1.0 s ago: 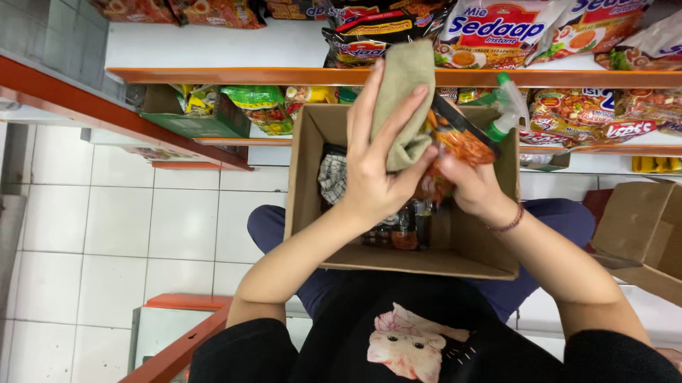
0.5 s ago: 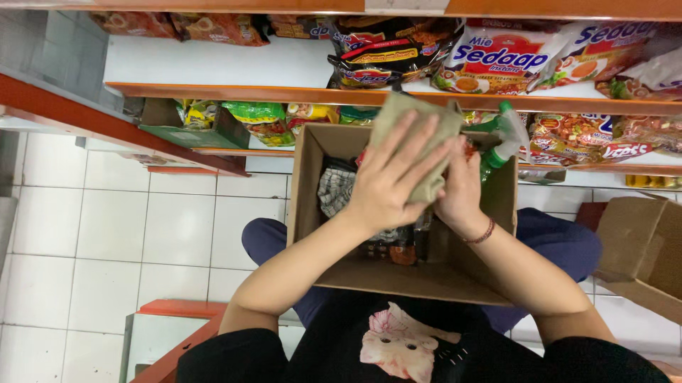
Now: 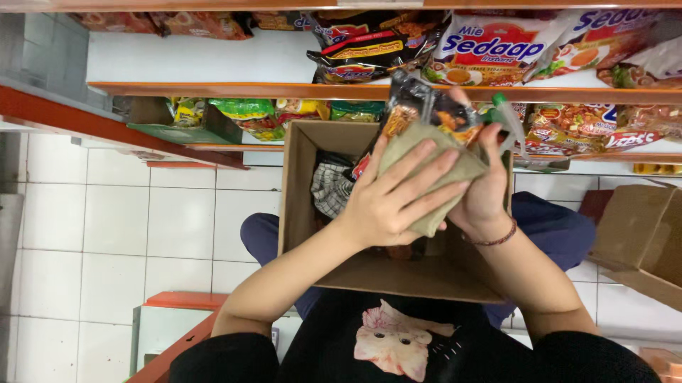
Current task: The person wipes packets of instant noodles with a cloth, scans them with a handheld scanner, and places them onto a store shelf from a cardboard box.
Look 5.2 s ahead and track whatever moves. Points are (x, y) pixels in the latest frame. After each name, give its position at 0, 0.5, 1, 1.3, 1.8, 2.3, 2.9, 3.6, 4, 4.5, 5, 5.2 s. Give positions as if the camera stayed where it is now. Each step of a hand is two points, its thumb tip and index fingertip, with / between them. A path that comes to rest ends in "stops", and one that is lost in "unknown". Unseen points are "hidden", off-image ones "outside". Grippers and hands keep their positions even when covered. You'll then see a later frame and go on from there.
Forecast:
black and orange instant noodle packet: (424, 115) (515, 132) (460, 139) (447, 155) (421, 172) (450, 141) (511, 169) (505, 174) (494, 176) (509, 179) (476, 141) (462, 192)
olive green cloth: (428, 176) (380, 163) (412, 195) (396, 173) (383, 111) (424, 211) (412, 202) (401, 192) (401, 192) hidden hidden hidden
black and white checkered cloth: (331, 189) (331, 189) (331, 189) (331, 189) (331, 189) (331, 189) (331, 189) (331, 189) (354, 190) (398, 189) (454, 314) (422, 201)
left hand: (444, 214)/(459, 180) (393, 200)/(397, 141) (417, 214)/(438, 199) (426, 215)/(427, 169) (413, 164)/(411, 109) (418, 237)/(446, 218) (425, 202)/(412, 196) (356, 237)/(396, 228) (376, 217)/(386, 217) (382, 188)/(377, 141) (483, 247)/(521, 235) (458, 205)/(481, 155)
right hand: (502, 124)/(459, 92) (626, 123)/(579, 79) (504, 124)/(461, 108) (463, 139)/(442, 131) (463, 142)/(421, 129) (541, 114)/(488, 87) (581, 181)/(560, 146) (558, 177)/(513, 158) (546, 178)/(520, 172) (571, 188)/(525, 142) (523, 188)/(465, 145) (512, 181)/(456, 144)

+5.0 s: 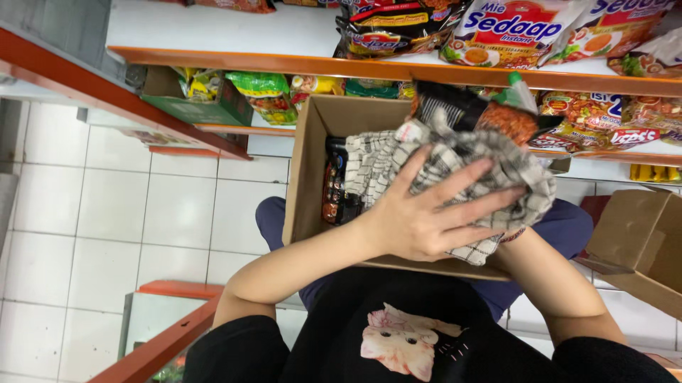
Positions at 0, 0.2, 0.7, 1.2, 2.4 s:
black and orange instant noodle packet: (474, 115) (458, 165) (526, 124) (472, 132) (475, 133)
black and white checkered cloth: (453, 181) (422, 108) (443, 164) (431, 215) (431, 176)
left hand: (476, 215)/(513, 199) (454, 170)/(479, 117) (434, 230)/(445, 201) (441, 221)/(417, 169) (470, 249)/(502, 225)
right hand: (517, 159)/(463, 121) (507, 152)/(455, 120) (613, 132)/(536, 89) (514, 143)/(475, 107) (539, 158)/(468, 123)

